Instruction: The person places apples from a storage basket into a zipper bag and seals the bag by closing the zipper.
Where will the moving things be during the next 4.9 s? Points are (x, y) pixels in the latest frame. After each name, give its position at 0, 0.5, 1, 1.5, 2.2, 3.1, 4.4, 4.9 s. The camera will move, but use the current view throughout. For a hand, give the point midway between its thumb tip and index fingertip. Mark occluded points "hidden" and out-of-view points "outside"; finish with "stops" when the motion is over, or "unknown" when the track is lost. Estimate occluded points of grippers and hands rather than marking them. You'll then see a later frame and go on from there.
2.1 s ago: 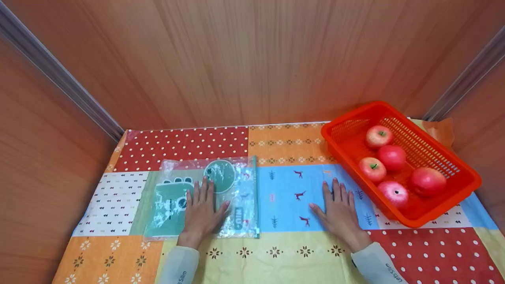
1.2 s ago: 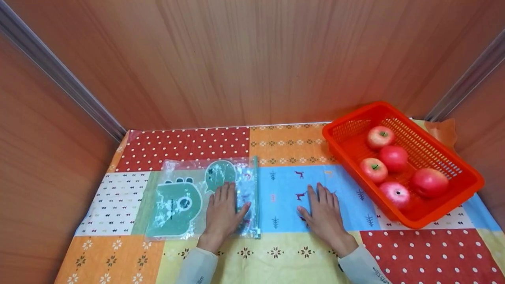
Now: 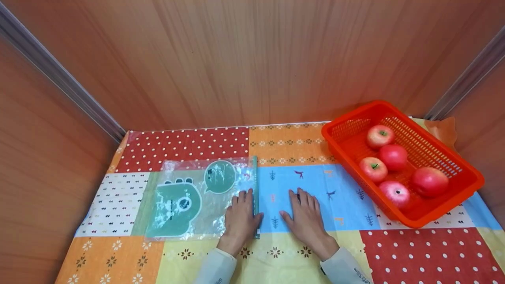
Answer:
clear zipper bag with green dinosaur print: (206, 198) (206, 198) (206, 198) (213, 197) (221, 197) (226, 198) stops
left hand: (254, 201) (253, 203) (250, 201) (256, 203) (263, 206) (264, 199) (265, 193) (261, 188)
right hand: (282, 202) (278, 204) (273, 206) (266, 205) (267, 203) (274, 203) (278, 202) (280, 201)

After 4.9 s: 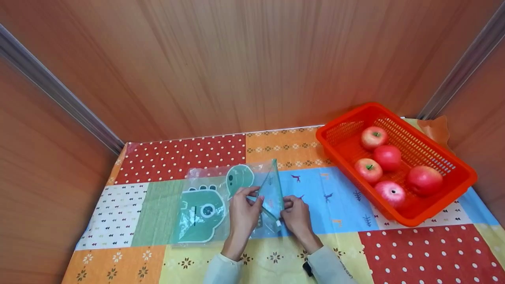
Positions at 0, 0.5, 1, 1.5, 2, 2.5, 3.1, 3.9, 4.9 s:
right hand: (279, 206) (281, 203) (297, 195) (314, 191) (331, 185) (345, 181) (366, 179) (380, 186) (381, 193)

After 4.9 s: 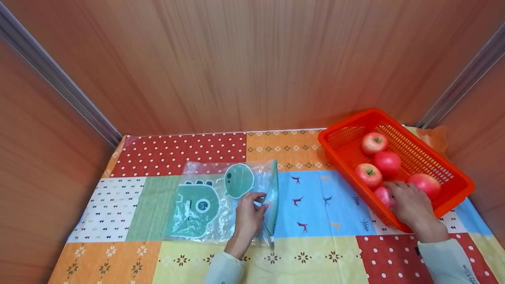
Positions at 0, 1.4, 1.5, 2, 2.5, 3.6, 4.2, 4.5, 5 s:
pink-red apple: (388, 196) (393, 191) (392, 189) (388, 183) (377, 180) (322, 195) (304, 198) (298, 200) (290, 201)
right hand: (380, 198) (389, 191) (389, 190) (385, 185) (375, 184) (319, 197) (299, 201) (294, 202) (285, 203)

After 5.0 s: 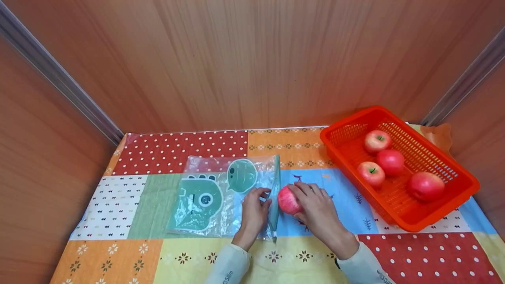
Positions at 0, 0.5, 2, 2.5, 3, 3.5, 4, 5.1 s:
pink-red apple: (291, 200) (284, 202) (275, 199) (273, 199) (271, 198) stops
right hand: (287, 201) (280, 203) (270, 200) (266, 198) (264, 198) (262, 197) (276, 196) (325, 185)

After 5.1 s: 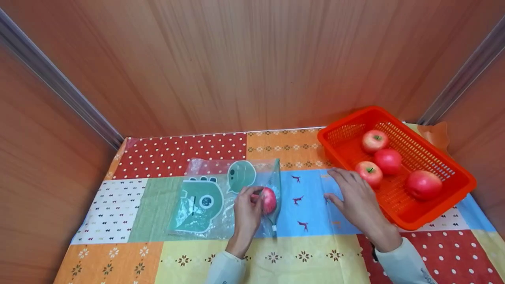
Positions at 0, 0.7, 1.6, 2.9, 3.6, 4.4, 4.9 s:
right hand: (324, 185) (351, 174) (369, 169) (362, 170) (360, 173) stops

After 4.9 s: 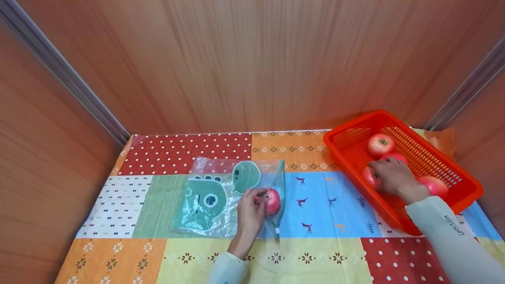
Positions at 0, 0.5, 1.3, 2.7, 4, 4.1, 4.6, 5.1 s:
red-yellow apple with green stem: (375, 176) (378, 171) (374, 162) (321, 177) (292, 188) (291, 188) (288, 190) (284, 191)
right hand: (365, 177) (369, 172) (368, 166) (318, 181) (287, 190) (286, 190) (282, 191) (278, 191)

